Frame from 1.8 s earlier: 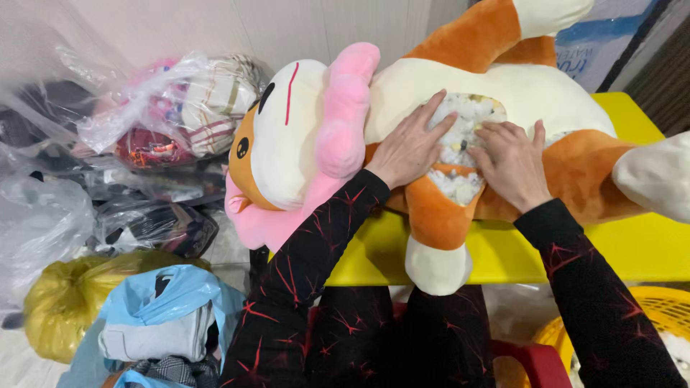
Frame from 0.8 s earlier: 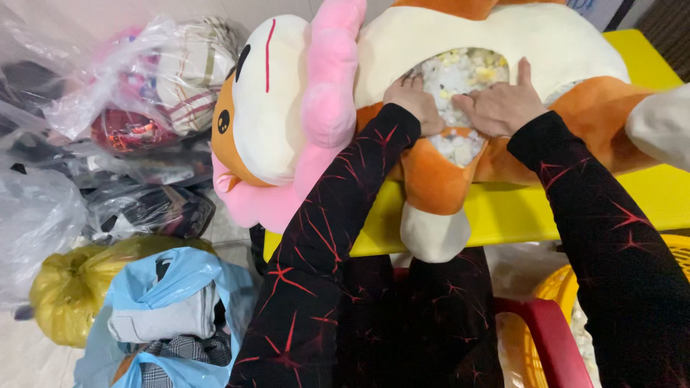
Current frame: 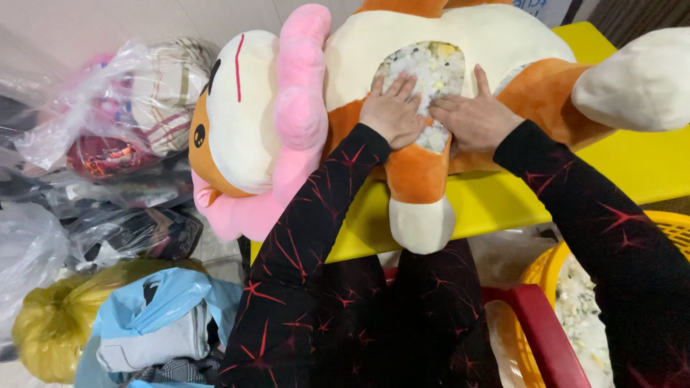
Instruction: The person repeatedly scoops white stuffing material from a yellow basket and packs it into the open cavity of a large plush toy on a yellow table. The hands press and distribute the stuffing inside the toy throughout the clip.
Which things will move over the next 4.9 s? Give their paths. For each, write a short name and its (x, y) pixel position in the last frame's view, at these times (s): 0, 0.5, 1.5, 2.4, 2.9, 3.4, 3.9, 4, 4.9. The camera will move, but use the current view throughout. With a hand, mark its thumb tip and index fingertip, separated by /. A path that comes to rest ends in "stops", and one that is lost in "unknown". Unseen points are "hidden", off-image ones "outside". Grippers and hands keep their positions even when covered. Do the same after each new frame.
large orange and cream plush lion with pink mane: (410, 97) (415, 91) (422, 82) (348, 116) stops
black fabric strip: hidden hidden hidden hidden outside outside (647, 359) (634, 361) (654, 373)
clump of white stuffing: hidden hidden hidden hidden hidden hidden (661, 371) (670, 346) (685, 374)
left hand: (420, 121)/(416, 96) (421, 116)/(412, 100) (419, 90)/(405, 62) (484, 140)/(492, 111) outside/(675, 379) (637, 383)/(655, 358) (667, 384)/(665, 346) (664, 351)/(655, 347) (667, 360)/outside
right hand: (456, 146)/(440, 111) (461, 140)/(458, 125) (447, 82)/(470, 72) outside outside outside (684, 382)/(672, 358) outside (656, 378)/(651, 358)

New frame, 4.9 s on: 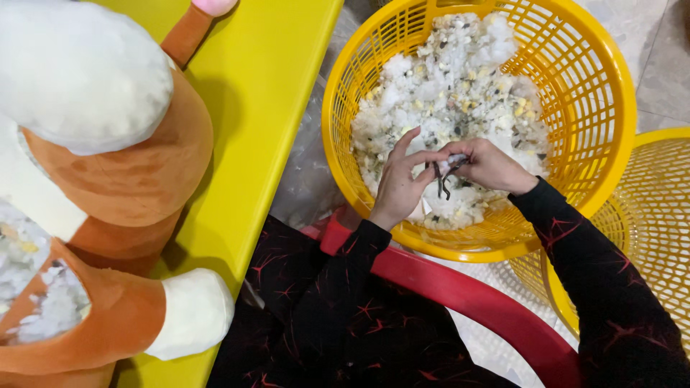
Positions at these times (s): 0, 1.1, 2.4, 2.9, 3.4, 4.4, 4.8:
large orange and cream plush lion with pink mane: (75, 216) (75, 216) (75, 216) (75, 216) (90, 175) (75, 158) (68, 179)
black fabric strip: (441, 181) (407, 169) hidden hidden hidden hidden hidden
clump of white stuffing: (454, 163) (473, 172) (475, 177) (118, 278) outside outside outside
left hand: (434, 173)/(438, 150) (349, 166)/(351, 152) (410, 195)/(398, 163) outside/(68, 277) outside outside outside
right hand: (450, 174)/(437, 163) (476, 199)/(445, 182) (473, 171)/(468, 167) (178, 241)/(161, 243) outside (35, 186)/(69, 177) (15, 216)/(7, 191)

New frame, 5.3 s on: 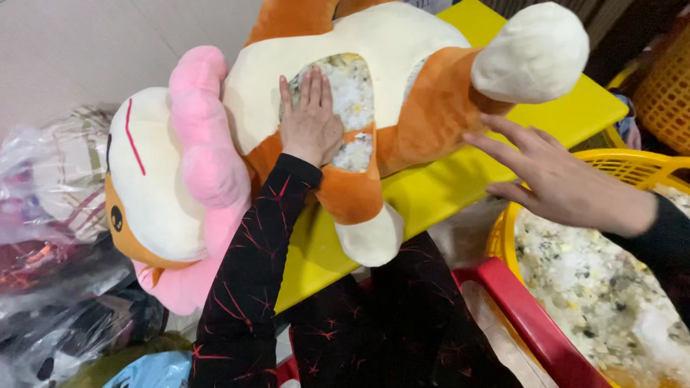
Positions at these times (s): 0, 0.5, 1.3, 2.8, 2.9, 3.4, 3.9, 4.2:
large orange and cream plush lion with pink mane: (313, 124) (314, 123) (314, 123) (314, 123) (314, 123) (332, 109) (349, 120) (347, 116)
clump of white stuffing: hidden hidden hidden (603, 198) (532, 154) (337, 79) (346, 87) (353, 100)
left hand: (333, 116)/(322, 77) (378, 134)/(375, 96) (602, 288)/(614, 272) (591, 219)/(584, 174) (516, 179)/(506, 136) (363, 134)/(351, 96) (351, 126)/(347, 106) (354, 130)/(346, 107)
right hand: (494, 194)/(468, 136) (647, 329)/(644, 308) (596, 315)/(594, 299) (617, 226)/(630, 179) (540, 187)/(550, 142) (367, 89)/(344, 59) (360, 108)/(350, 79) (359, 85)/(363, 80)

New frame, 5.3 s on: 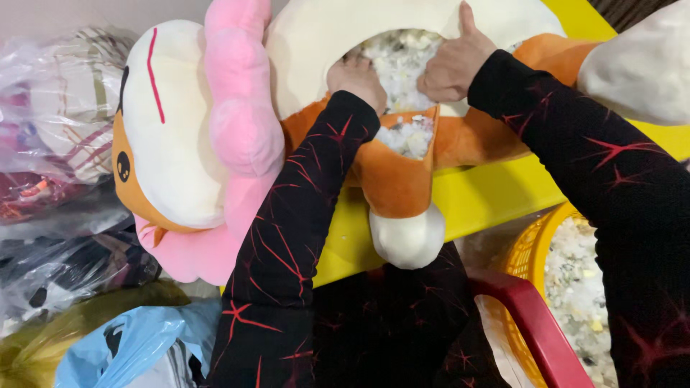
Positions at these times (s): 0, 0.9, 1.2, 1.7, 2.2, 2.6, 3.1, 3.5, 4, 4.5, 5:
large orange and cream plush lion with pink mane: (377, 86) (306, 96) (306, 96) (306, 96) (306, 96) (306, 96) (306, 96) (351, 72) (361, 79) (369, 85) (367, 82)
clump of white stuffing: hidden hidden hidden hidden outside (665, 308) (615, 228) (407, 51) (371, 62) (379, 76) hidden
left hand: (373, 85)/(369, 65) (636, 285)/(660, 249) (641, 384)/(652, 364) (643, 380)/(651, 360) outside (673, 298)/(670, 293) (609, 253)/(619, 234) (399, 61)/outside (353, 101)/(359, 84) (347, 109)/(341, 115) (372, 103)/(370, 45)
right hand: (432, 84)/(455, 86) (656, 354)/(652, 333) (578, 362)/(596, 330) (608, 358)/(608, 352) outside (683, 358)/outside (634, 272)/(669, 227) (425, 73)/(421, 49) (377, 100)/(380, 94) (395, 113)/(413, 115) (390, 84)/(389, 36)

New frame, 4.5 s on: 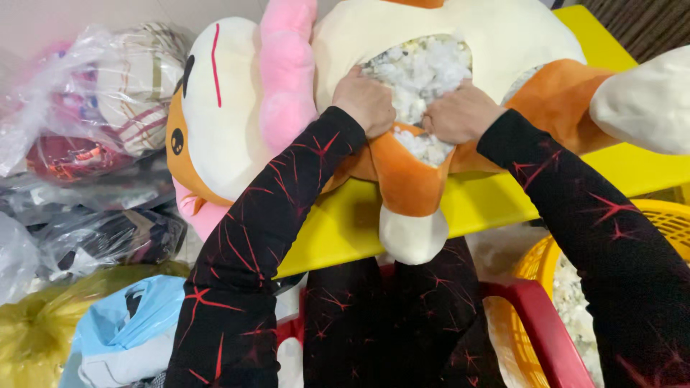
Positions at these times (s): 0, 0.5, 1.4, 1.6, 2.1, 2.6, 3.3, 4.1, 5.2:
large orange and cream plush lion with pink mane: (399, 92) (399, 88) (398, 89) (398, 89) (398, 92) (355, 97) stops
clump of white stuffing: hidden hidden hidden hidden hidden hidden hidden outside (513, 79)
left hand: (384, 110)/(377, 116) (411, 105)/(415, 49) (421, 79)/(415, 67) (417, 91)/(423, 55) (413, 97)/(414, 80) (535, 170)/(544, 137) (629, 351)/(640, 326) outside (504, 108)/(509, 63)
right hand: (429, 118)/(447, 121) (431, 88)/(436, 41) (450, 63)/(440, 39) (463, 92)/(450, 68) (437, 108)/(468, 120) outside/(670, 255) (577, 325)/(603, 322) outside (504, 98)/(521, 64)

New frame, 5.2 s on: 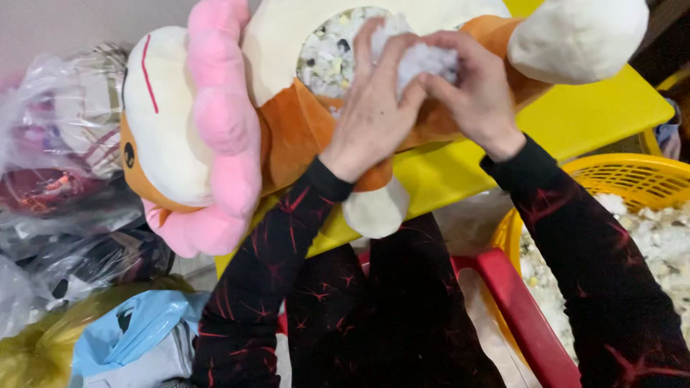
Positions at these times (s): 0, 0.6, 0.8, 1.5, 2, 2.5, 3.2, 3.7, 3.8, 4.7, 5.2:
large orange and cream plush lion with pink mane: (329, 75) (333, 71) (333, 74) (340, 81) (337, 72) (340, 67) (318, 84) (330, 104) (346, 103) (336, 107) (336, 107)
clump of white stuffing: (418, 59) (360, 64) (359, 68) hidden hidden hidden hidden hidden hidden hidden hidden
left hand: (414, 87)/(409, 45) (343, 92)/(345, 84) (344, 100)/(340, 94) (349, 103)/(348, 98) (358, 73)/(355, 54) (335, 55)/(333, 36) (377, 93)/(382, 87) (350, 116)/(345, 123) (363, 118)/(359, 119) (595, 292)/(609, 278) (668, 325)/(660, 247)
right hand: (417, 79)/(425, 45) (373, 102)/(364, 72) (368, 106)/(374, 98) (386, 108)/(393, 100) (371, 82)/(384, 71) (373, 61)/(386, 59) (568, 193)/(575, 142) outside (666, 314)/(664, 301) (550, 302)/(555, 288) (660, 305)/(663, 271)

